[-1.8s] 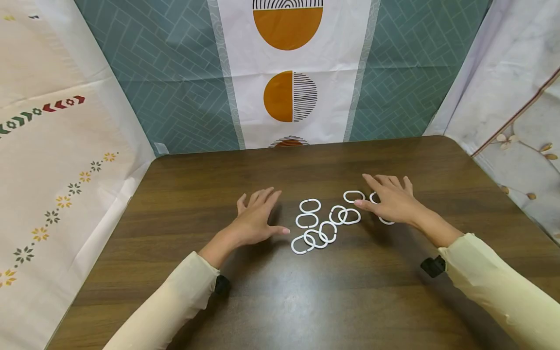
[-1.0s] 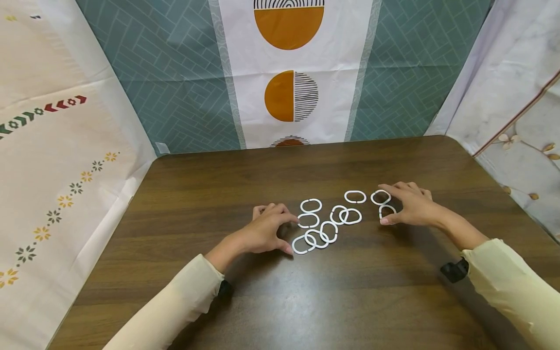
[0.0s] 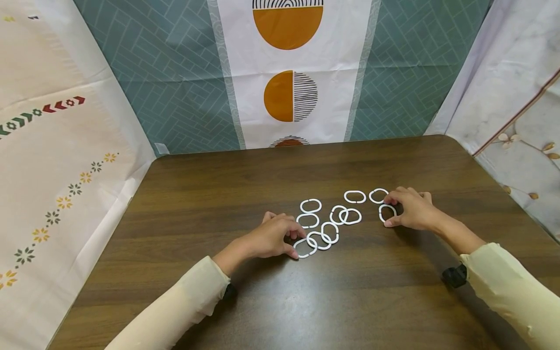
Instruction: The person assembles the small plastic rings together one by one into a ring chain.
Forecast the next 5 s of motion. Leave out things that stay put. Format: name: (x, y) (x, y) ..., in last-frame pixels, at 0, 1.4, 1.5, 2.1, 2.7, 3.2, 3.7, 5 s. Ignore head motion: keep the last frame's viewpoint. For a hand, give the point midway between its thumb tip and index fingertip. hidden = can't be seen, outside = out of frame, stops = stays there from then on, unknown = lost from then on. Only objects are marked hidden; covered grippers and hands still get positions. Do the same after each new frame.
white plastic ring: (319, 241) (330, 249) (330, 249) (329, 247) (333, 250) stops

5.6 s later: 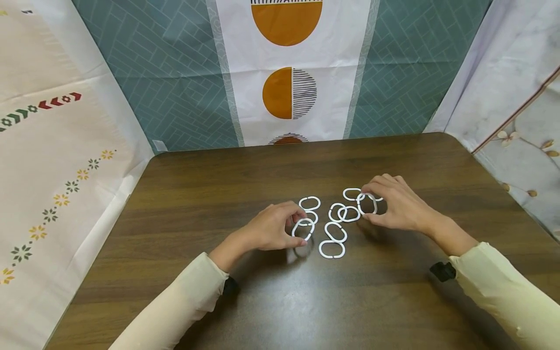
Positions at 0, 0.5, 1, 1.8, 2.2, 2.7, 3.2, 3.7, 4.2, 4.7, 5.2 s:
white plastic ring: (303, 230) (305, 221) (308, 219) (308, 220) (308, 220) (314, 225) (320, 226) (321, 229) (313, 218) (313, 217) (309, 221)
white plastic ring: (367, 204) (354, 203) (342, 208) (328, 217) (326, 216) (325, 212) (324, 210) (323, 208) (320, 203) (316, 200) (315, 203)
left hand: (303, 231) (305, 223) (307, 220) (308, 220) (307, 220) (313, 226) (312, 219) (313, 223) (311, 214) (304, 204) (303, 204)
right hand: (361, 205) (349, 203) (336, 210) (320, 217) (320, 217) (320, 213) (319, 211) (317, 209) (317, 203) (338, 196) (359, 185)

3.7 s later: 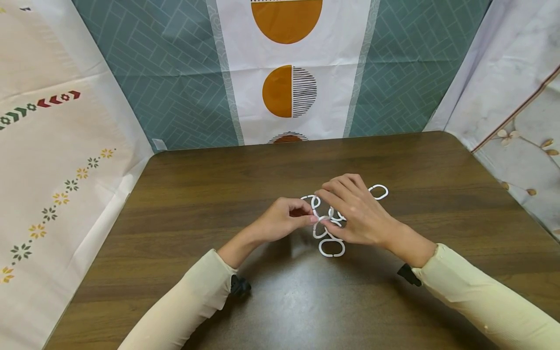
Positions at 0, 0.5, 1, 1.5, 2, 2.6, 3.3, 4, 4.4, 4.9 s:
white plastic ring: (321, 227) (313, 217) (313, 216) (309, 219) (307, 218) (311, 218) stops
white plastic ring: (378, 192) (378, 192) (378, 192) (378, 192) (378, 192) (378, 192) (379, 192) (375, 187) (377, 173) (367, 176)
left hand: (313, 221) (311, 213) (304, 203) stops
right hand: (317, 208) (317, 202) (338, 195) (359, 184) (381, 184) (373, 193) (374, 193) (375, 190) (377, 171) (366, 173)

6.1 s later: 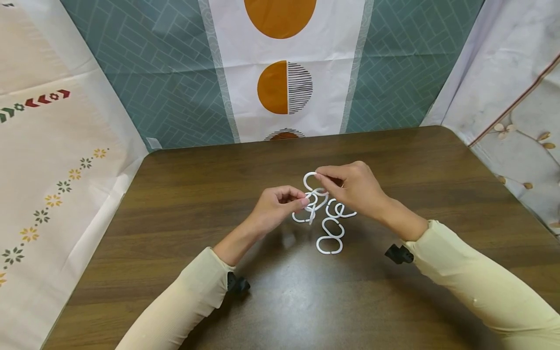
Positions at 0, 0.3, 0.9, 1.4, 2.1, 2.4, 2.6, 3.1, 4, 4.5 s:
white plastic ring: (312, 214) (312, 216) (303, 211) (315, 221) (309, 223) (309, 224) (311, 226) (308, 222) stops
white plastic ring: (316, 200) (315, 200) (308, 199) (314, 208) (310, 211) (310, 214) (312, 214) (309, 206) stops
white plastic ring: (316, 184) (314, 188) (320, 192) (318, 195) (313, 200) (313, 201) (318, 202) (313, 192) stops
left hand: (304, 201) (304, 201) (296, 196) (298, 191) (302, 195) (304, 201) (304, 201) (300, 196) stops
right hand: (315, 179) (314, 183) (316, 185) (314, 188) (309, 196) (308, 195) (313, 187) (343, 173) (348, 189) (349, 189)

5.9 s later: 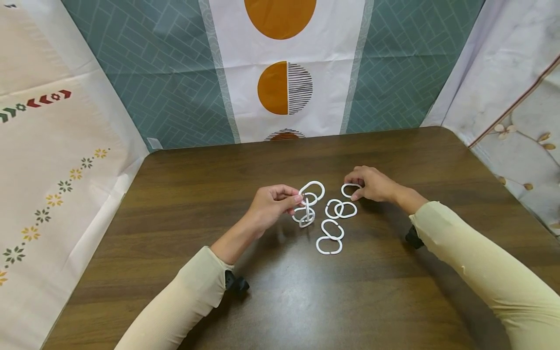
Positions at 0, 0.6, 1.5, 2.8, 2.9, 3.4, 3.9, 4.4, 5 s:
white plastic ring: (307, 219) (307, 220) (311, 216) (304, 217) (320, 210) (314, 210) (314, 210) (308, 214) (307, 214)
white plastic ring: (307, 207) (307, 207) (309, 204) (306, 202) (325, 199) (311, 201) (308, 200) (299, 204) (299, 206)
white plastic ring: (312, 193) (312, 193) (311, 188) (319, 190) (326, 189) (315, 194) (308, 188) (297, 192) (296, 194)
white plastic ring: (352, 191) (359, 191) (345, 180) (324, 173) (324, 174) (318, 176) (311, 171) (303, 173) (301, 176)
left hand: (299, 198) (300, 198) (300, 195) (299, 192) (298, 191) (308, 191) (300, 180) (289, 178) (288, 179)
right hand: (346, 192) (353, 185) (342, 171) (325, 165) (324, 165) (318, 167) (318, 168) (326, 174) (340, 192)

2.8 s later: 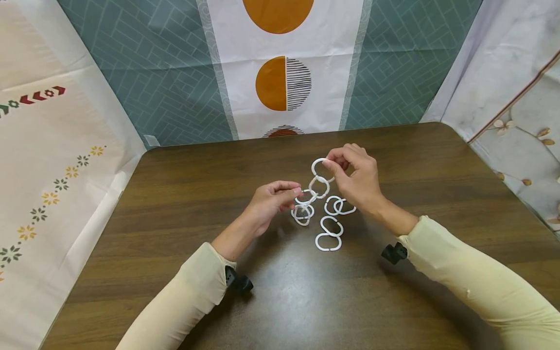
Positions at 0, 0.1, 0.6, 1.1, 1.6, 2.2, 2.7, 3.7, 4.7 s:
white plastic ring: (303, 215) (319, 208) (313, 207) (313, 208) (307, 212) stops
white plastic ring: (305, 199) (324, 196) (310, 199) (307, 197) (298, 202) stops
white plastic ring: (318, 188) (325, 187) (314, 191) (307, 185) (296, 189) (295, 191) stops
white plastic ring: (323, 170) (323, 171) (317, 173) (310, 168) (302, 171) (300, 173) stops
left hand: (298, 189) (297, 188) (306, 188) (299, 178) (288, 175) stops
right hand: (324, 162) (323, 162) (317, 164) (317, 165) (326, 171) (339, 189) (341, 208) (341, 204) (340, 209)

